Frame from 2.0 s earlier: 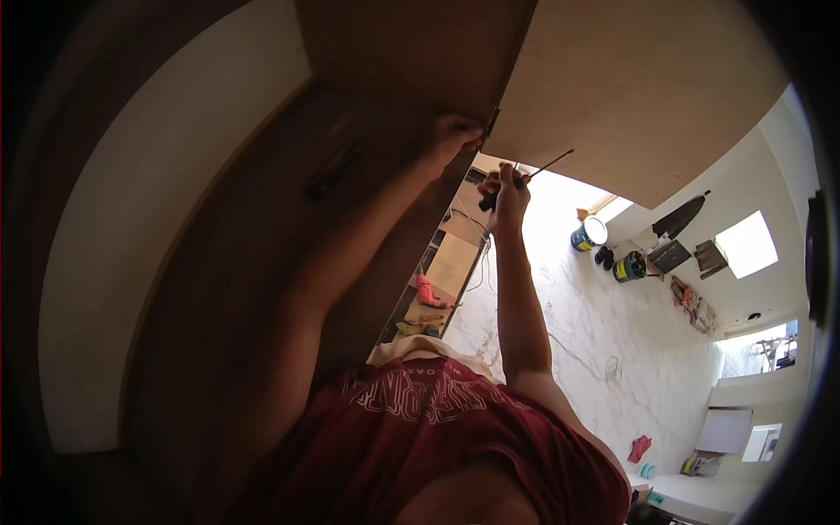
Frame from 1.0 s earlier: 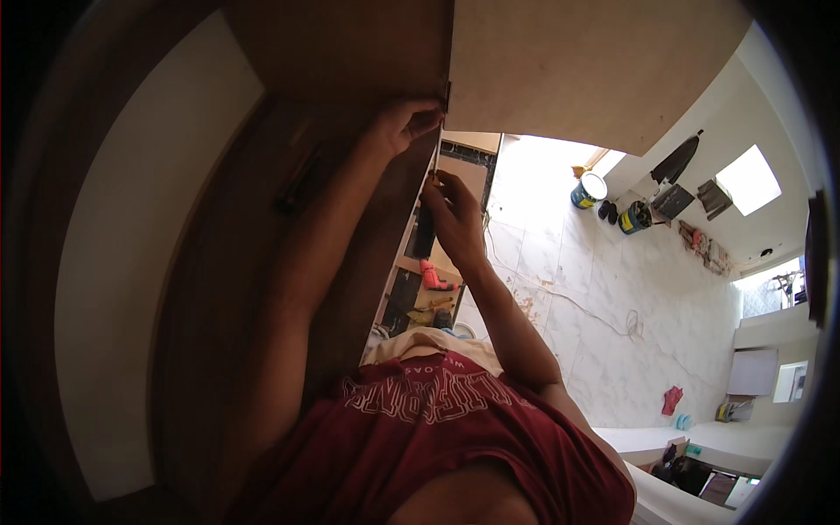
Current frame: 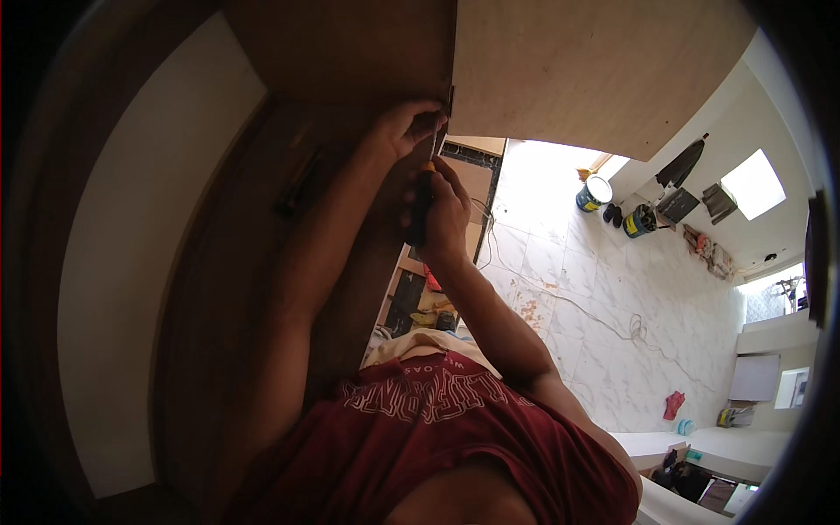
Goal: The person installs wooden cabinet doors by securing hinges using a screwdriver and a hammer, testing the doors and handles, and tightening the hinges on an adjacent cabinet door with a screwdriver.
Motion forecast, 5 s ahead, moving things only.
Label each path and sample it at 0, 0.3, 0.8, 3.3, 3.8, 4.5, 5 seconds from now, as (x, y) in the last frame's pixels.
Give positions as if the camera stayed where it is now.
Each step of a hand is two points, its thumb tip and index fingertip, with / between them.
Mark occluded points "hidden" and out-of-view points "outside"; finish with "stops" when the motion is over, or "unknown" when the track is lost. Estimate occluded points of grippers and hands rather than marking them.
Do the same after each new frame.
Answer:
black and orange screwdriver: (428, 172) (428, 165) (434, 136) (437, 97) (425, 93) (417, 102) (427, 106)
left hand: (435, 104)/(437, 106) (438, 101)/(440, 104) (431, 94)/(437, 108) (434, 130)/(425, 111) (426, 121)/(417, 73) (416, 117)/(414, 77) (425, 132)/(421, 96)
right hand: (437, 173)/(427, 157) (432, 156)/(417, 158) (437, 121)/(423, 124) (471, 37)/(451, 35) (442, 47)/(429, 55) (441, 64)/(428, 68) (473, 79)/(462, 79)

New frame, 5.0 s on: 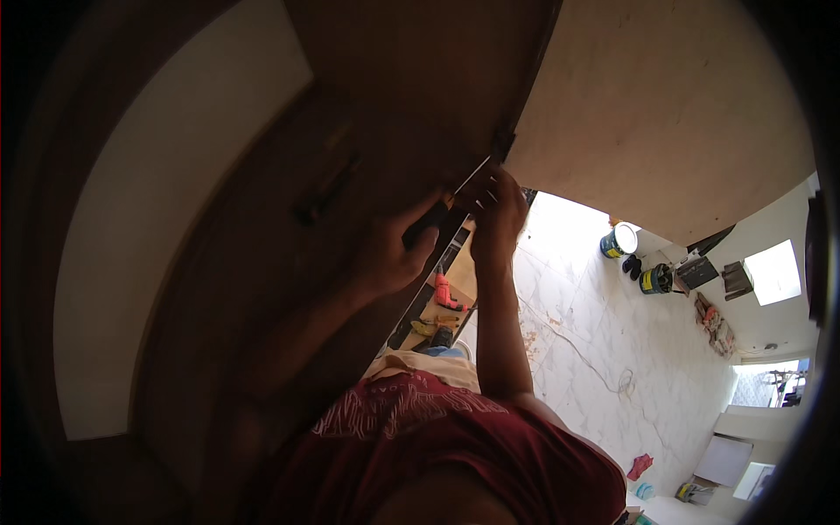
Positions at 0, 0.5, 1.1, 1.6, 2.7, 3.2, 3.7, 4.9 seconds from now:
plywood cabinet door: (663, 118) (643, 121) (640, 138) (650, 139) stops
left hand: (435, 233)/(440, 193) (423, 230)/(433, 203) (424, 225)/(431, 213) (425, 221)/(432, 185) (425, 237)/(431, 202) (419, 239)/(436, 200) (437, 245)/(456, 213) (412, 229)/(432, 214)
right hand: (500, 174)/(490, 170) (542, 172)/(523, 145) (540, 184)/(527, 156) (489, 195)/(478, 194) (465, 166)/(455, 180) (460, 174)/(450, 177) stops

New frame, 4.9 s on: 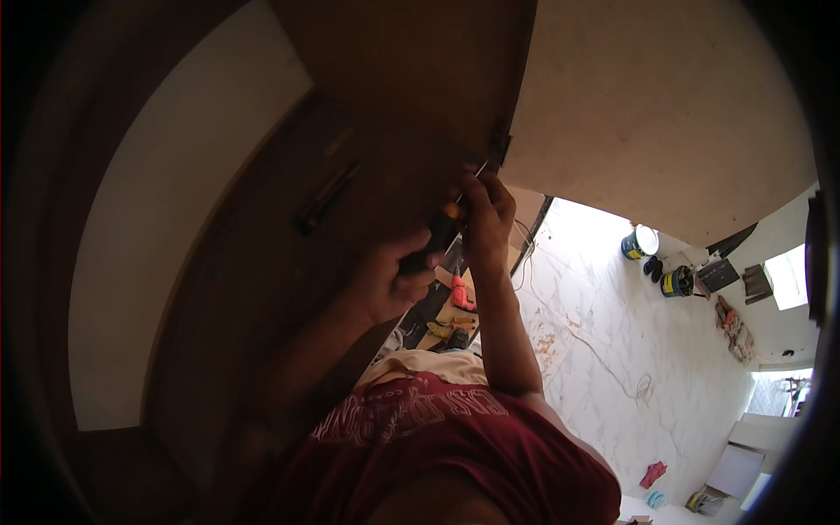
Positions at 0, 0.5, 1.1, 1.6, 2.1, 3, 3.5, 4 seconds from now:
left hand: (421, 234)/(444, 217) (430, 238)/(430, 197) (434, 242)/(433, 202) (425, 231)/(435, 205) (404, 220)/(438, 209) (436, 237)/(433, 204) (422, 228)/(441, 203) (419, 225)/(438, 206)

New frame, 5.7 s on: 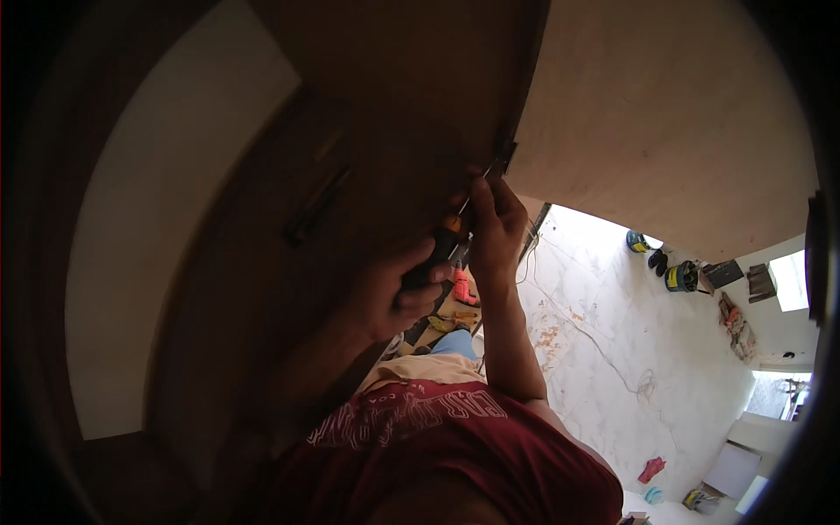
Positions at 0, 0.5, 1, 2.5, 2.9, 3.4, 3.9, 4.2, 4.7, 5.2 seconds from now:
black and orange screwdriver: (450, 228) (449, 228) (437, 234) (435, 298) (408, 300) (415, 293) (423, 291) (401, 303) (265, 271) (264, 281)
dark metal hand tool: (316, 206) (316, 206) (316, 206) (316, 206) (316, 206) (316, 206) (316, 206) (316, 206) (316, 206) (347, 221)
left hand: (417, 247)/(445, 218) (430, 242)/(449, 211) (440, 243)/(434, 223) (444, 256)/(455, 228) (420, 239)/(434, 207) (436, 253)/(449, 217) (447, 256)/(463, 236) (416, 273)/(425, 234) (275, 250)/(271, 227) (355, 225)/(342, 192)
right hand: (482, 180)/(466, 174) (485, 170)/(469, 184) (482, 175)/(460, 158) (484, 194)/(458, 210) (468, 197)/(436, 196) (471, 202)/(440, 213) (491, 195)/(457, 208) (461, 220)/(425, 227) (459, 244)/(456, 235) (414, 258)/(418, 248)

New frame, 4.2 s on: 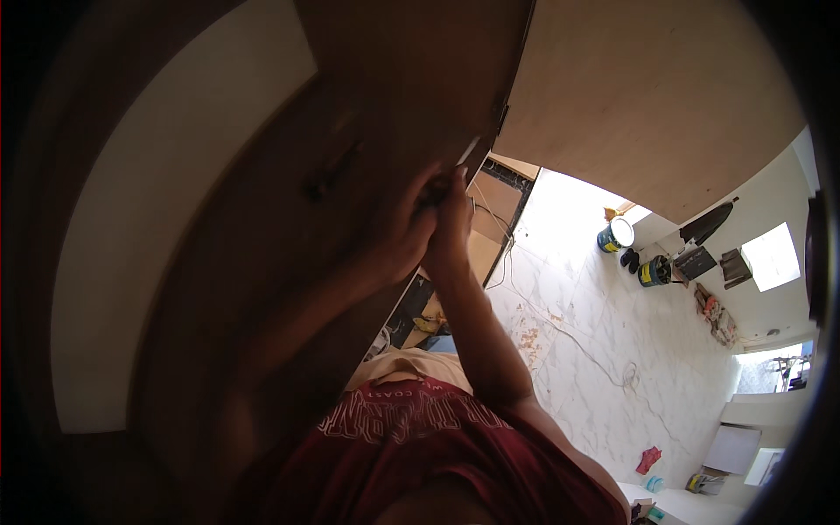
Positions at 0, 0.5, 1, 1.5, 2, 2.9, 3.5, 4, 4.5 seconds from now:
black and orange screwdriver: (444, 181) (263, 215) (230, 200) stops
dark metal hand tool: (332, 171) (332, 171) (350, 172) (398, 193) (397, 197) (424, 164) (427, 137) (446, 122) (454, 115)
left hand: (426, 209)/(436, 168) (264, 218)/(261, 194) (352, 184)/(340, 153) (386, 209)/(395, 177) (381, 231)/(392, 178) (415, 188)/(416, 147) (420, 140)/(421, 138) (438, 139)/(439, 116) (450, 136)/(449, 109)
right hand: (464, 165)/(429, 173) (465, 184)/(459, 181) (418, 206)/(420, 201) (412, 181)/(403, 185) (412, 183)/(406, 185) (438, 151)/(431, 156) (446, 131)/(438, 140) (468, 117)/(453, 124) (484, 111)/(464, 115)

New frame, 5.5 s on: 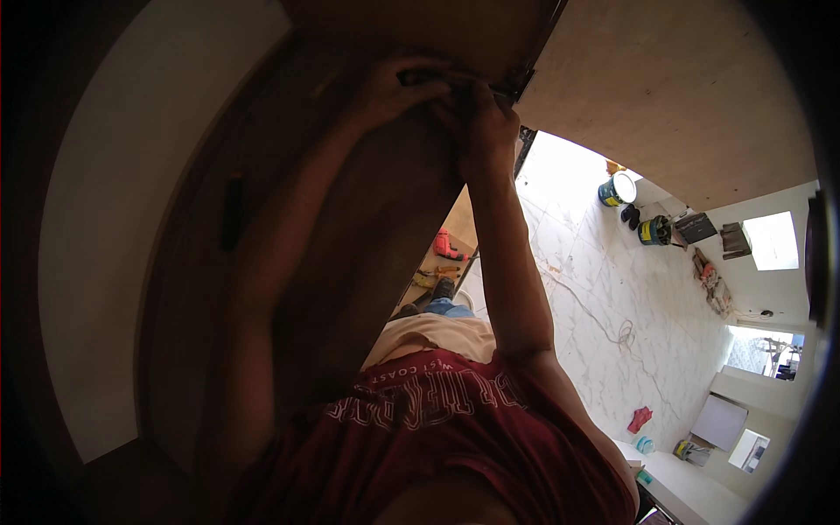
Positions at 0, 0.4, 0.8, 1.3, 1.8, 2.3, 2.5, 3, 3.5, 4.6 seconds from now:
left hand: (445, 92)/(445, 68) (442, 92)/(439, 60) (442, 94)/(438, 71) (443, 94)/(440, 72) (429, 86)/(428, 65) (447, 83)/(447, 63) (446, 84)/(449, 63) (447, 95)/(441, 67) (448, 101)/(440, 76) (435, 103)/(434, 78)
right hand: (482, 84)/(462, 80) (482, 80)/(459, 84) (483, 79)/(468, 90) (480, 78)/(460, 87) (473, 74)/(457, 86) (487, 75)/(460, 81) (485, 75)/(459, 84) (480, 85)/(469, 90) (472, 94)/(466, 94) (474, 90)/(479, 100)

